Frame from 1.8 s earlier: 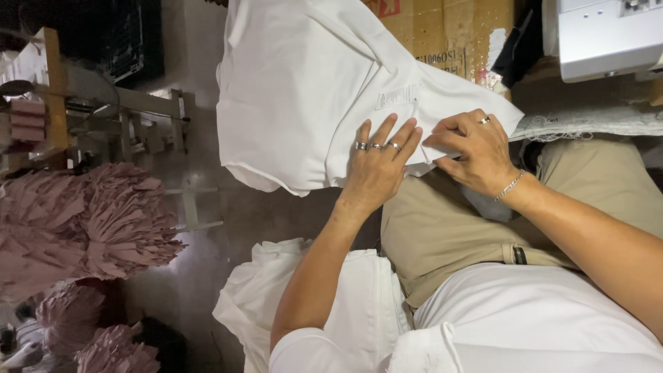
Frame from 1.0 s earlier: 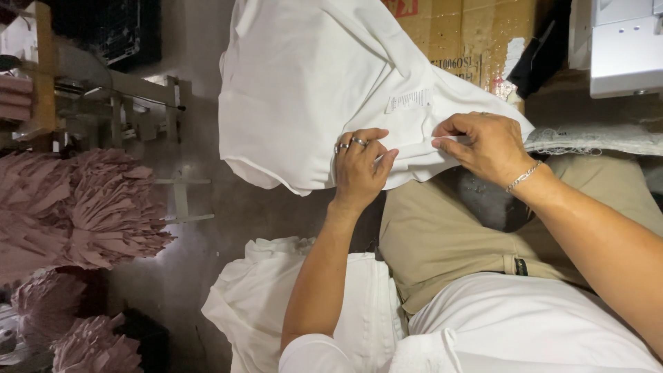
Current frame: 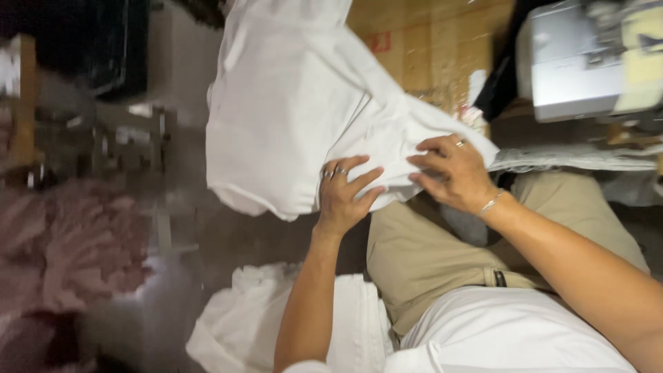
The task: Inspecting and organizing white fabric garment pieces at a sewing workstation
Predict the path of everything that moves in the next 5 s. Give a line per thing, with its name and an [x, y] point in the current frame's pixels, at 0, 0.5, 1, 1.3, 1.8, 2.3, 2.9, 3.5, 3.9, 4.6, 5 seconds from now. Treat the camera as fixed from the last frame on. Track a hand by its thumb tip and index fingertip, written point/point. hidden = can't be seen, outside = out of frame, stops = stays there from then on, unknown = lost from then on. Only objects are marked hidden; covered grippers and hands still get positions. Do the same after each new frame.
white fabric garment: [352, 140] [380, 144] [474, 128] [488, 109] [480, 110] [478, 110] [469, 110] [455, 123] [480, 114] [489, 106] [479, 109]
left hand: [384, 188]/[381, 172] [411, 116]/[414, 118] [549, 22]/[511, 38] [528, 14]/[522, 2] [512, 13]/[503, 5] [522, 2]/outside outside [423, 189]/[422, 181] [480, 192]/[488, 192] [510, 168]/[506, 166] [532, 185]/[497, 184]
right hand: [412, 172]/[412, 162] [471, 152]/[463, 161] [627, 110]/[613, 106] [631, 89]/[619, 58] [632, 89]/[626, 60] [629, 86]/[625, 63] [603, 83]/[603, 58] [632, 150]/[620, 143] [502, 207]/[486, 149] [528, 221]/[543, 224] [519, 215]/[533, 216]

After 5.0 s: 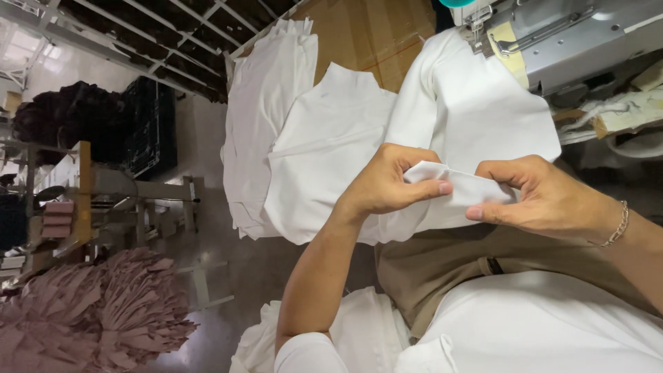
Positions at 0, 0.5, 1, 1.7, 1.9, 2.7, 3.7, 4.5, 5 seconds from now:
white fabric garment: [404, 135] [405, 130] [403, 129] [411, 133] [402, 136] [337, 133] [369, 128] [391, 127] [388, 132]
left hand: [452, 186]/[428, 191] [438, 175]/[447, 170] [406, 182]/[432, 185] [420, 200]/[418, 187] [313, 205]/[302, 201] [145, 171]/[159, 168] [271, 128]/[262, 127] [385, 133]/[358, 126] [347, 125]/[363, 129]
right hand: [469, 212]/[482, 211] [485, 182]/[476, 178] [486, 181]/[462, 186] [470, 188]/[443, 197] [514, 138]/[487, 149] [480, 80]/[479, 68] [489, 141]/[485, 129] [492, 145]/[489, 132] [490, 144]/[491, 137]

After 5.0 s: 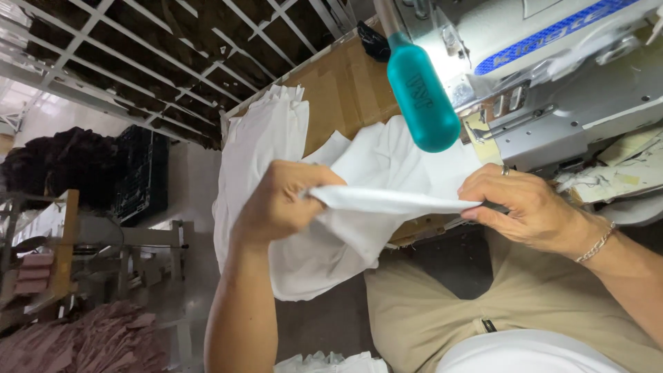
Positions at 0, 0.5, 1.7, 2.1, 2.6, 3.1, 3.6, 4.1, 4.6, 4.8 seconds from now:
white fabric garment: [368, 202] [372, 202] [393, 202] [384, 206] [380, 186] [365, 188] [359, 192] [352, 195] [350, 198] [345, 199]
left hand: [328, 198]/[342, 204] [346, 197]/[359, 199] [364, 210]/[384, 209] [367, 193]/[381, 191] [419, 249]/[397, 227] [465, 224]/[432, 225] [464, 206]/[446, 164] [452, 201]/[437, 156] [452, 206]/[438, 154] [456, 211]/[433, 153]
right hand: [464, 213]/[465, 207] [464, 215]/[465, 207] [475, 208]/[477, 207] [473, 212]/[476, 207] [474, 211]/[472, 206] [476, 212]/[467, 207] [481, 177]/[470, 177] [475, 164]/[470, 169] [475, 161]/[478, 164] [474, 159]/[478, 165]

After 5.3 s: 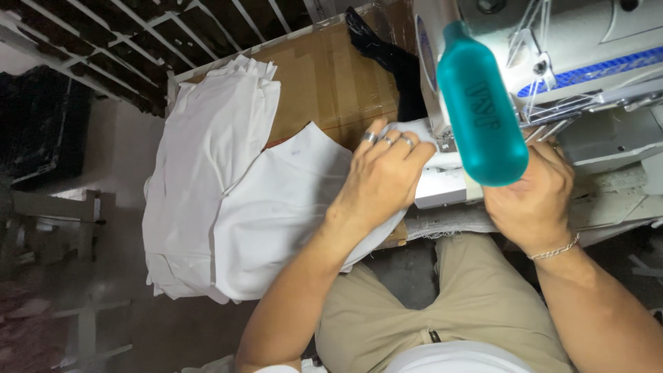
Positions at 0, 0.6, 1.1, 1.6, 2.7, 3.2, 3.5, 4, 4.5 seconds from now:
white fabric garment: [321, 202] [324, 202] [335, 190] [327, 186] [328, 181] [325, 185] [321, 186] [320, 194] [315, 204]
left hand: [417, 156]/[425, 157] [419, 160]/[430, 168] [410, 201]/[428, 169] [403, 199]/[426, 160] [429, 206]/[428, 163] [426, 197]/[426, 152] [424, 197]/[424, 152] [424, 192]/[423, 150] [410, 164]/[430, 143]
right hand: [491, 162]/[511, 180] [472, 173]/[477, 168] [484, 175]/[475, 182] [470, 181]/[498, 200] [471, 187]/[489, 195] [472, 176]/[503, 189] [478, 172]/[505, 191] [461, 164]/[489, 166] [479, 172]/[476, 173]

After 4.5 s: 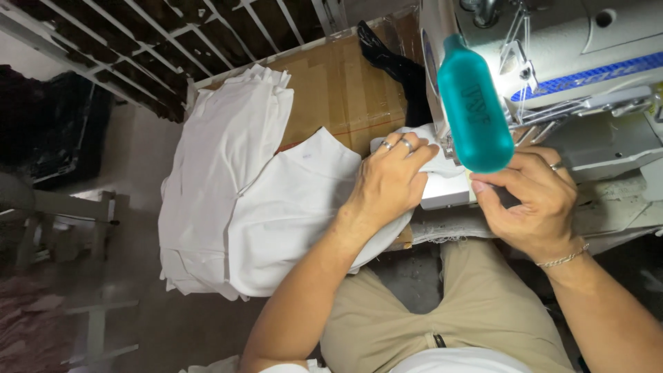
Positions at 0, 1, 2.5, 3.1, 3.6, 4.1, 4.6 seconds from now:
white fabric garment: [326, 202] [387, 227] [389, 223] [385, 230] [370, 265] [340, 263] [385, 259]
left hand: [417, 167]/[435, 148] [425, 286]/[434, 291] [431, 321]/[436, 303] [420, 305]/[441, 290] [279, 228]/[280, 214] [168, 203]/[183, 195] [428, 356]/[419, 293]
right hand: [481, 176]/[478, 176] [451, 265]/[446, 261] [452, 264]/[452, 264] [461, 280]/[457, 244] [427, 313]/[439, 317] [449, 327]/[447, 323] [431, 331]/[424, 324]

